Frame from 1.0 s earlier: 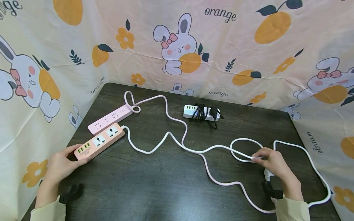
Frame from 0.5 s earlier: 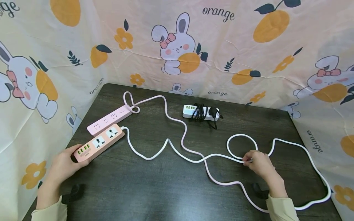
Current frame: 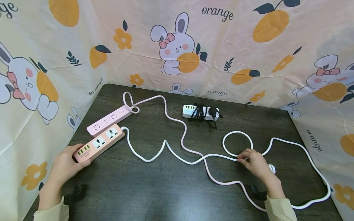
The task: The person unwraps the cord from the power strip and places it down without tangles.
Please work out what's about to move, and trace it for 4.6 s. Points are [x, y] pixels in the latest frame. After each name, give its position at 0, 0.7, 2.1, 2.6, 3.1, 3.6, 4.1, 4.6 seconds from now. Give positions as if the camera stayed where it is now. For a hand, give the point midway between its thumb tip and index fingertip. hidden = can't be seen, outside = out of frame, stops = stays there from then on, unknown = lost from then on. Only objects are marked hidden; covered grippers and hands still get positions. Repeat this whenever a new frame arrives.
white power strip with black cord: [201, 113] [201, 113] [201, 113] [200, 112] [200, 112] [200, 112] [202, 108] [202, 103]
left hand: [85, 154] [116, 131] [186, 101] [190, 104] [189, 109] [191, 111] [193, 108] [191, 103]
right hand: [238, 160] [235, 137] [215, 108] [213, 107] [213, 107] [212, 108] [219, 103] [222, 98]

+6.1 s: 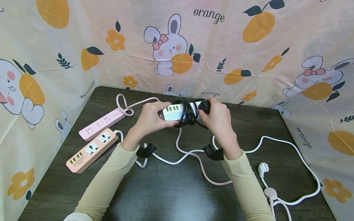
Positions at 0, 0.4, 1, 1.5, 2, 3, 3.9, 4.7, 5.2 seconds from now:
white power strip with black cord: [185, 112] [186, 115] [186, 111] [187, 113] [179, 105] [173, 100] [170, 112] [157, 99] [161, 101]
left hand: [175, 115] [175, 117] [175, 114] [176, 115] [167, 110] [161, 106] [156, 113] [142, 103] [146, 103]
right hand: [203, 106] [203, 111] [205, 107] [208, 106] [207, 121] [232, 121] [316, 94] [302, 142] [273, 157]

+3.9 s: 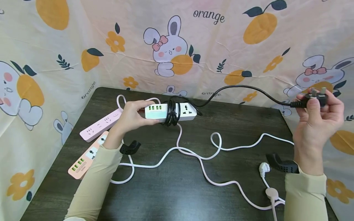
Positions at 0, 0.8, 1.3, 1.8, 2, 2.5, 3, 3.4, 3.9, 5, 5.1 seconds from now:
white power strip with black cord: [170, 112] [157, 100] [161, 101] [163, 101] [163, 100] [164, 100] [166, 101] [168, 102] [169, 102] [163, 110] [163, 111]
left hand: [157, 114] [142, 104] [147, 104] [147, 103] [148, 103] [148, 102] [151, 103] [153, 104] [153, 104] [147, 110] [148, 111]
right hand: [316, 94] [303, 142] [274, 157] [270, 157] [268, 156] [262, 155] [240, 132] [198, 120] [183, 111] [204, 98] [211, 96]

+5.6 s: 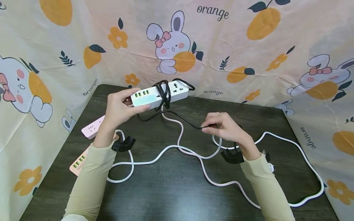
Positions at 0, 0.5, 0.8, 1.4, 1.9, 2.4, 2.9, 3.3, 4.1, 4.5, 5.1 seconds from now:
white power strip with black cord: [159, 95] [162, 106] [159, 107] [146, 95] [146, 95] [149, 95] [150, 96] [152, 96] [153, 97] [154, 100] [147, 93]
left hand: [145, 100] [146, 107] [144, 109] [133, 100] [131, 99] [134, 99] [135, 99] [136, 98] [137, 98] [137, 102] [132, 97]
right hand: [202, 129] [223, 86] [270, 78] [281, 119] [264, 140] [257, 152] [252, 146] [224, 122] [196, 121] [223, 93] [226, 116]

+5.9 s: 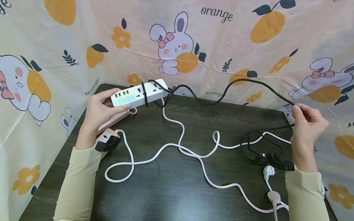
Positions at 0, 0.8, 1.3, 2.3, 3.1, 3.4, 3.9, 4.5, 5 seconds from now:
white power strip with black cord: [139, 95] [138, 91] [141, 93] [147, 96] [150, 99] [151, 102] [146, 95] [141, 98] [131, 103]
left hand: [124, 100] [122, 96] [125, 97] [130, 99] [133, 101] [133, 103] [129, 98] [124, 101] [114, 106]
right hand: [294, 104] [256, 146] [252, 152] [190, 114] [184, 109] [201, 94] [199, 127] [212, 96] [261, 89]

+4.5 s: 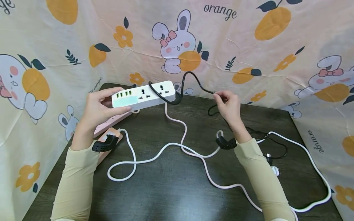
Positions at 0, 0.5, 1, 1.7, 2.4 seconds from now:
white power strip with black cord: [143, 97] [132, 102] [133, 115] [144, 116] [147, 119]
left hand: [126, 100] [116, 105] [120, 117] [135, 119] [137, 128]
right hand: [215, 95] [265, 88] [266, 115] [250, 136] [245, 140]

